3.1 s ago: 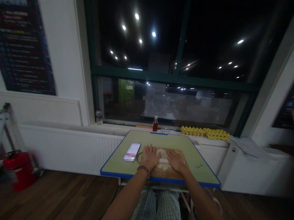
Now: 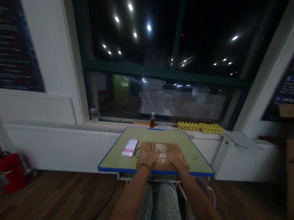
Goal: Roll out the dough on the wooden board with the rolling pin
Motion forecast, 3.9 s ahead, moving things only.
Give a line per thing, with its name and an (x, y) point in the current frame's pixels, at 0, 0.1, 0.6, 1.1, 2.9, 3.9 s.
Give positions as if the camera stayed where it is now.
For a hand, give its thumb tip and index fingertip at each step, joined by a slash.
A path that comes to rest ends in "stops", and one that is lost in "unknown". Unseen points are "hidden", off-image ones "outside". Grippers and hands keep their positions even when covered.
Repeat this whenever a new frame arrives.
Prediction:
left hand: (158, 150)/(154, 145) (158, 151)/(154, 145) (159, 152)/(156, 148) stops

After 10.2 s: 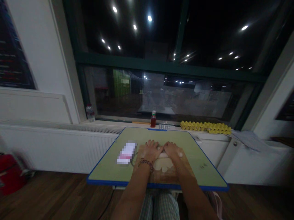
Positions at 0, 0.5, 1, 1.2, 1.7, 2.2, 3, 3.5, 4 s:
left hand: (162, 148)/(159, 145) (161, 143)/(156, 141) (158, 138)/(154, 138) (157, 136)/(154, 137) (157, 135)/(155, 136) (157, 135)/(154, 136) (158, 135)/(155, 137) (157, 135)/(154, 137) (156, 137)/(153, 139)

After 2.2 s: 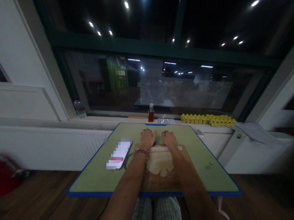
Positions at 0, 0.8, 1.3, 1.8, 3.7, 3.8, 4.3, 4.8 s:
wooden rolling pin: (159, 149) (160, 149) (160, 149) (161, 149) (161, 159) stops
left hand: (156, 131)/(152, 133) (156, 131)/(152, 133) (155, 131)/(152, 134) (154, 134)/(151, 136) (159, 152)/(154, 149) (160, 153)/(153, 149) (161, 156)/(154, 152) (160, 155)/(154, 152)
right hand: (164, 133)/(164, 134) (169, 130)/(165, 130) (174, 128)/(169, 126) (172, 128)/(168, 126) unknown

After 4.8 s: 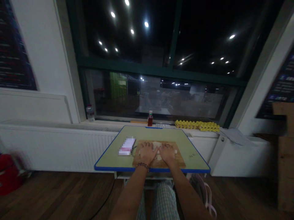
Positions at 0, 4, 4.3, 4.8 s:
wooden rolling pin: (158, 152) (157, 145) stops
left hand: (157, 147)/(153, 146) (157, 138)/(155, 139) (157, 138)/(155, 141) (155, 136)/(152, 139)
right hand: (161, 147)/(163, 146) (158, 136)/(159, 137) (159, 135)/(160, 137) (160, 132)/(160, 134)

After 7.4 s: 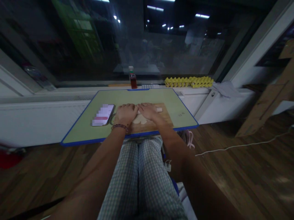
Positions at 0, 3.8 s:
right hand: (138, 107)/(138, 107) (145, 105)/(146, 107)

